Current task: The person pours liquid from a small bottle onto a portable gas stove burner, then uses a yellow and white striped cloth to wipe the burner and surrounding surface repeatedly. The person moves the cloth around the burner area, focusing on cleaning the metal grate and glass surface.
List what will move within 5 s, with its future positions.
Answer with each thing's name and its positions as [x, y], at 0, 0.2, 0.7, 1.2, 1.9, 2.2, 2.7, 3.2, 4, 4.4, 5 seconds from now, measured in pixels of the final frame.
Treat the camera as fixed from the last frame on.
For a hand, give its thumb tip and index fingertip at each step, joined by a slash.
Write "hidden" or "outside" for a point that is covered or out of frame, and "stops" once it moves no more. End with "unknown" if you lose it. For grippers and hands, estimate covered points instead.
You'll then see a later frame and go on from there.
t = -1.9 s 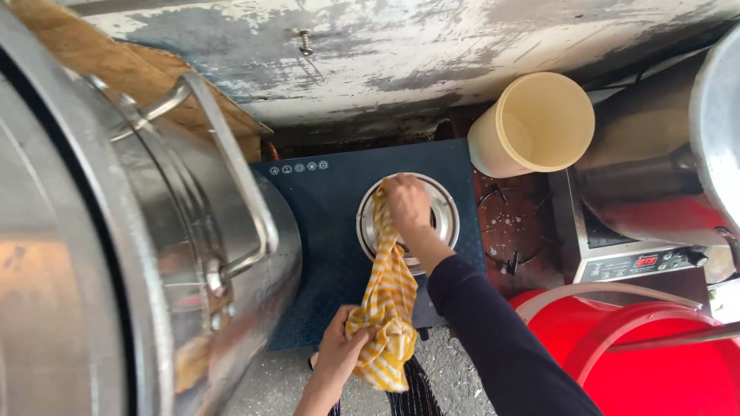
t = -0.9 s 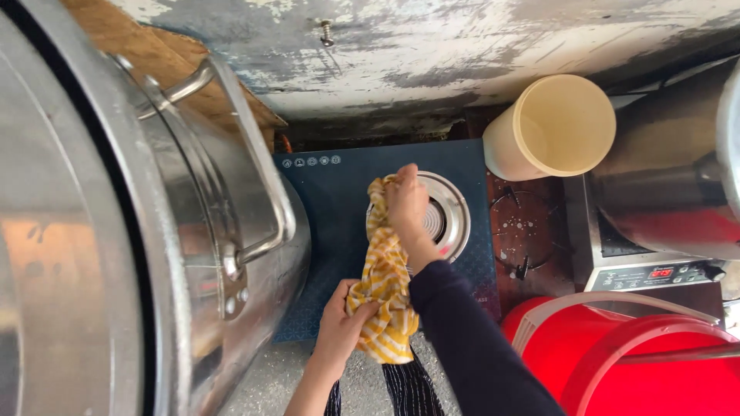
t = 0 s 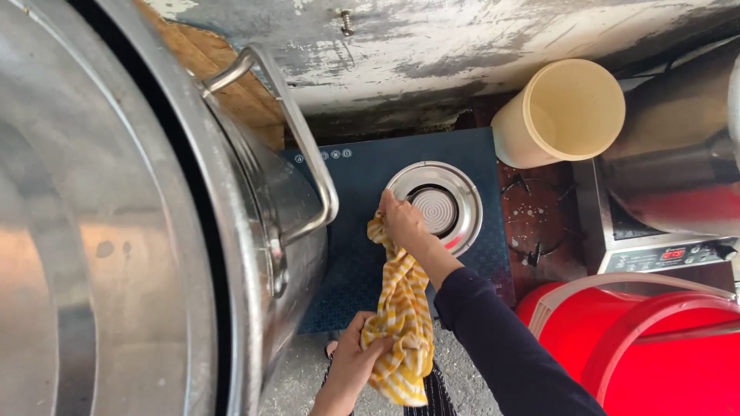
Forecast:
yellow and white striped cloth: [400, 318] [402, 297] [408, 315] [432, 351] [427, 350] [406, 330] [399, 308] [399, 305] [401, 297] [411, 281] [409, 296]
left hand: [394, 333]/[385, 327] [393, 321]/[387, 315] [401, 341]/[397, 332] [432, 397]/[427, 379] [424, 386]/[420, 373] [408, 371]/[404, 355] [391, 337]/[386, 326] [396, 334]/[390, 324] [392, 330]/[386, 323] [409, 300]/[403, 293] [405, 326]/[398, 317]
right hand: [387, 215]/[386, 207] [394, 183]/[401, 163] [392, 200]/[388, 184] [411, 253]/[405, 241] [420, 254]/[410, 247] [392, 222]/[389, 217] [406, 183]/[400, 187] [392, 195]/[389, 199] [396, 198]/[396, 200] [416, 167]/[417, 171] [403, 190]/[398, 197]

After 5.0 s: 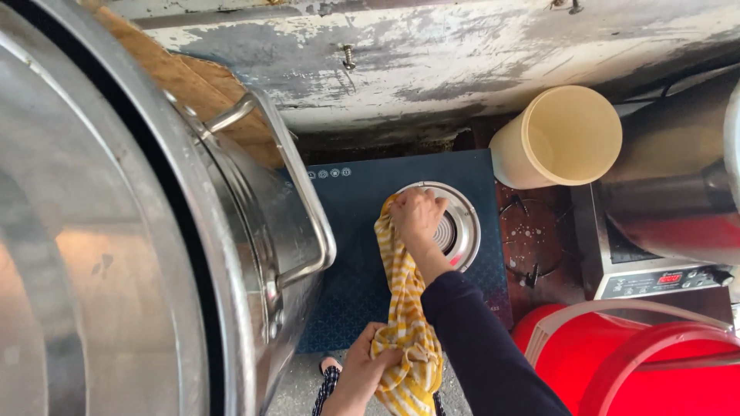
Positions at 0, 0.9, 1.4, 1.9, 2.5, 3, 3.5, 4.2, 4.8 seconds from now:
yellow and white striped cloth: [407, 314] [410, 308] [411, 332] [424, 367] [421, 361] [431, 375] [438, 377] [484, 313] [482, 313]
left hand: [403, 347]/[396, 337] [402, 339]/[396, 330] [412, 363]/[407, 353] [422, 394]/[419, 378] [414, 386]/[412, 372] [430, 391]/[427, 377] [434, 400]/[432, 378] [481, 346]/[473, 336] [483, 343]/[476, 329]
right hand: [402, 206]/[397, 213] [413, 195]/[409, 199] [394, 213]/[393, 218] [405, 274]/[401, 261] [412, 274]/[401, 260] [411, 278]/[401, 267] [405, 269]/[407, 273] [458, 206]/[450, 199] [455, 204]/[453, 205]

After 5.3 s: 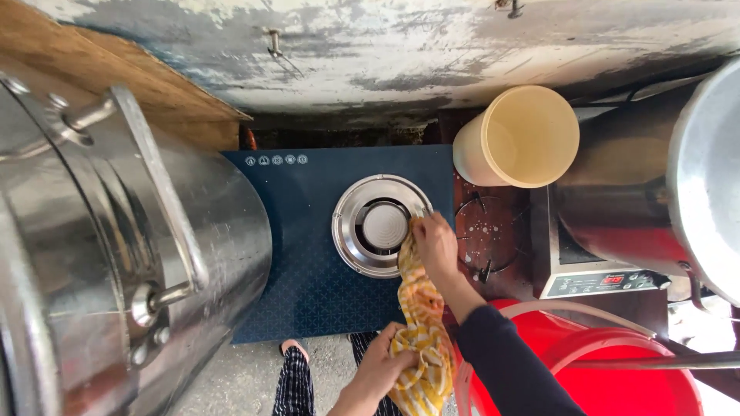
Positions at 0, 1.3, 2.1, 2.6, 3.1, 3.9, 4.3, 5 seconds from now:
yellow and white striped cloth: [422, 324] [423, 334] [419, 299] [403, 352] [355, 342] [359, 341] [360, 341] [360, 317]
left hand: [421, 353]/[417, 340] [428, 367]/[430, 352] [412, 328]/[407, 316] [394, 398]/[395, 381] [343, 388]/[345, 371] [351, 389]/[351, 372] [355, 390]/[352, 375] [354, 362]/[353, 349]
right hand: [417, 226]/[420, 234] [420, 247]/[418, 247] [382, 192]/[376, 184] [407, 255]/[407, 253] [355, 212]/[350, 208] [355, 223]/[356, 227] [349, 231]/[352, 235] [364, 191]/[356, 196]

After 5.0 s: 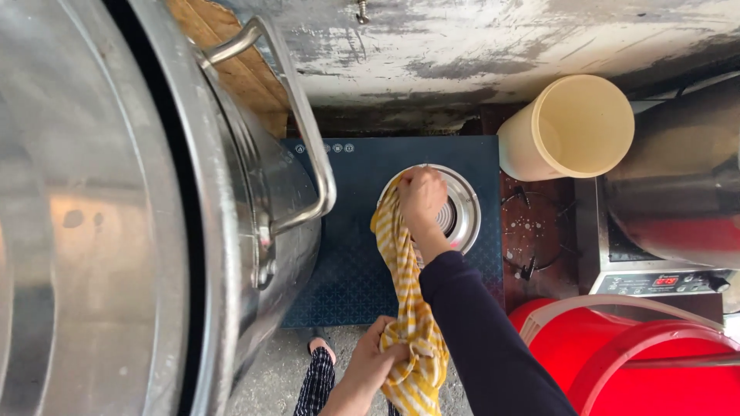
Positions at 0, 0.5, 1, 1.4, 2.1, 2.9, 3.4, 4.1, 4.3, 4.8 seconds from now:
yellow and white striped cloth: [410, 306] [414, 309] [450, 358] [427, 408] [443, 363] [431, 365] [433, 361] [413, 348] [410, 393] [415, 350]
left hand: [410, 347]/[408, 335] [409, 357]/[409, 339] outside/[465, 409] outside/[446, 379] [453, 415]/[450, 398] [438, 411]/[437, 394] [438, 406]/[440, 390] [424, 404]/[427, 384] [426, 398]/[421, 384] [433, 406]/[437, 388]
right hand: [411, 183]/[403, 188] [406, 182]/[412, 183] [404, 259]/[402, 255] [379, 237]/[387, 227] [418, 268]/[417, 259] [409, 261]/[402, 251] [404, 262]/[400, 249] [408, 254]/[407, 249] [389, 239]/[386, 228] [402, 259]/[393, 251]

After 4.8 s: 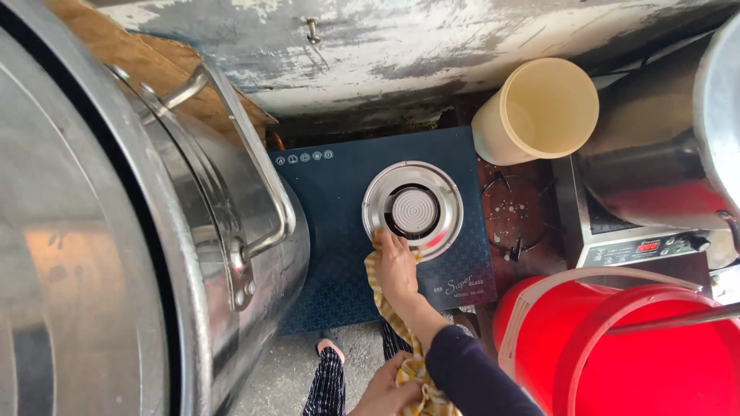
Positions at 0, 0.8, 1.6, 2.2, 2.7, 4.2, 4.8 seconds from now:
yellow and white striped cloth: [405, 335] [380, 314] [379, 302] [390, 299] [400, 280] [450, 299] [453, 293]
left hand: [424, 385]/[427, 368] [388, 329]/[386, 322] [375, 338]/[376, 326] [388, 334]/[390, 325] [391, 316]/[389, 315] [438, 333]/[436, 324] [446, 336]/[445, 326]
right hand: [386, 251]/[377, 244] [373, 196]/[367, 196] [373, 203]/[365, 205] [366, 200]/[362, 202] [406, 169]/[408, 167] [434, 181]/[430, 179] [443, 194]/[436, 190]

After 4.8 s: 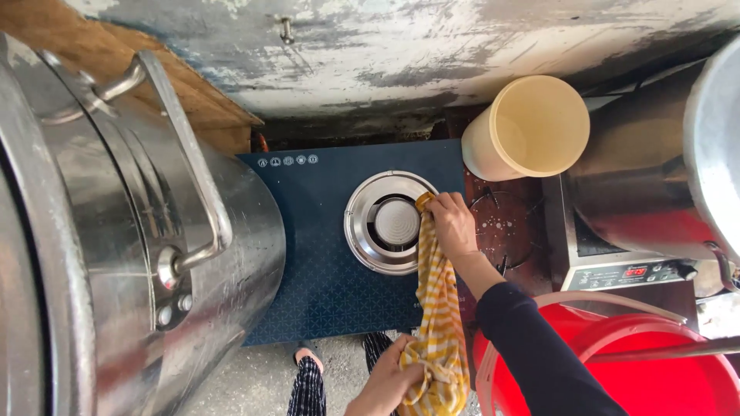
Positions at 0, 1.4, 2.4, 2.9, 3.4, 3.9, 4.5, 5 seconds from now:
yellow and white striped cloth: [439, 314] [400, 377] [366, 366] [377, 357] [365, 355] [359, 345] [366, 395] [382, 366]
left hand: [428, 361]/[429, 350] outside outside/[368, 401] [367, 415]/[370, 401] [356, 404]/[361, 391] [356, 397]/[362, 385] [364, 411]/[368, 392] [372, 412]/[376, 398]
right hand: [435, 210]/[429, 205] [388, 280]/[384, 265] [354, 242]/[354, 231] [363, 243]/[364, 240] [359, 258]/[359, 249] [349, 228]/[350, 227] [349, 228]/[346, 217] [377, 264]/[371, 258]

